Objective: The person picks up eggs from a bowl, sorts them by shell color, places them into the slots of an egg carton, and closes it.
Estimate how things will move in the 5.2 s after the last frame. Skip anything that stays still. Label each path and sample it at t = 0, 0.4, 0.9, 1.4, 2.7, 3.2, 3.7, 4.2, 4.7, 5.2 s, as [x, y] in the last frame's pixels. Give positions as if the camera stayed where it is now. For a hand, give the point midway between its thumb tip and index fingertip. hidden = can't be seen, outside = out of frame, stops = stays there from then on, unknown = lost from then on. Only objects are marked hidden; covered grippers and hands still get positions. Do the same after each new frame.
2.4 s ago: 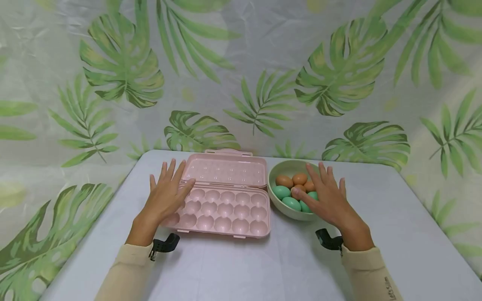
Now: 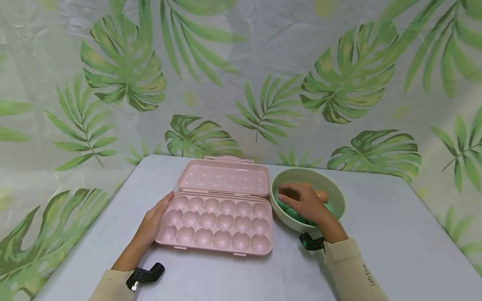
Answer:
green egg: [283, 202] [283, 202] [283, 202] [283, 203] [283, 201] [283, 198] [284, 195] [283, 193] [276, 195] [270, 203]
right hand: [281, 192] [280, 197] [282, 200] [282, 200] [280, 197] [282, 194] [284, 189] [283, 188] [278, 190] [271, 198]

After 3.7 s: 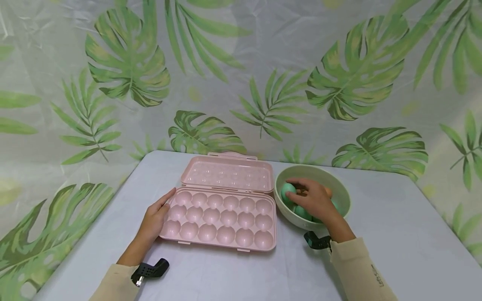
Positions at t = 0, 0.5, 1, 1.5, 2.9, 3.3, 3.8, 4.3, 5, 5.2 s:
green egg: [288, 192] [287, 190] [280, 192] [274, 200] [265, 210] [262, 217] stops
right hand: [288, 186] [288, 185] [282, 188] [275, 195] [266, 207] [266, 210] [266, 210] [266, 210] [274, 203] [279, 199]

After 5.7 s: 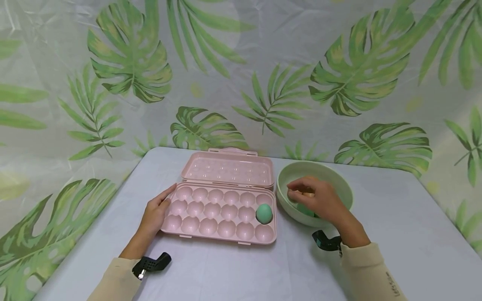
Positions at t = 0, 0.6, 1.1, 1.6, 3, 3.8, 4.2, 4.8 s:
right hand: [292, 191] [300, 188] [304, 189] [306, 193] [300, 201] [298, 206] stops

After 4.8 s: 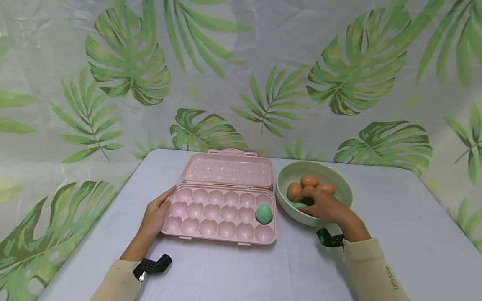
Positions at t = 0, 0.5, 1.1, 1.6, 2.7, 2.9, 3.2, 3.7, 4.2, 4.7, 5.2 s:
green egg: [301, 207] [301, 207] [300, 204] [301, 201] [300, 194] [298, 192] [297, 189] [289, 183] [276, 180] [268, 181] [261, 187]
right hand: [298, 205] [299, 202] [299, 199] [299, 197] [301, 186] [300, 185] [299, 181] [292, 175] [280, 173] [272, 174] [265, 182]

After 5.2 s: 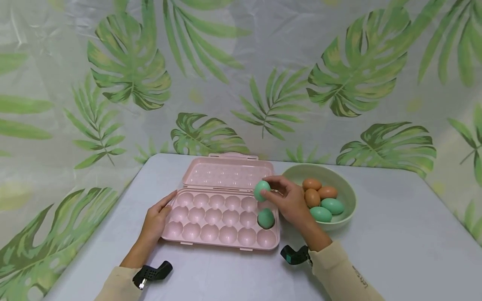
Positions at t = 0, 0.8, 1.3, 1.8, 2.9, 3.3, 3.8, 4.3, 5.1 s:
green egg: [262, 191] [253, 203] [251, 207] [251, 211] [249, 216] stops
right hand: [266, 186] [256, 198] [255, 201] [253, 205] [251, 210] [251, 211] [251, 210] [254, 206] [264, 196]

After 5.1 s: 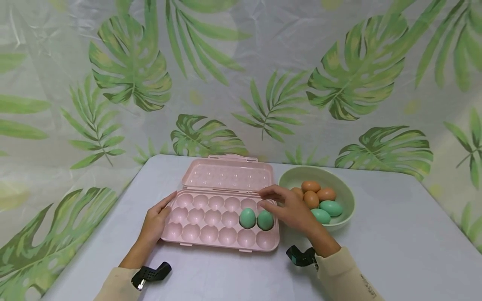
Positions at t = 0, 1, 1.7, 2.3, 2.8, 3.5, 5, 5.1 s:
right hand: [264, 198] [291, 190] [307, 191] [313, 195] [314, 201] [312, 205] [309, 213] [309, 213]

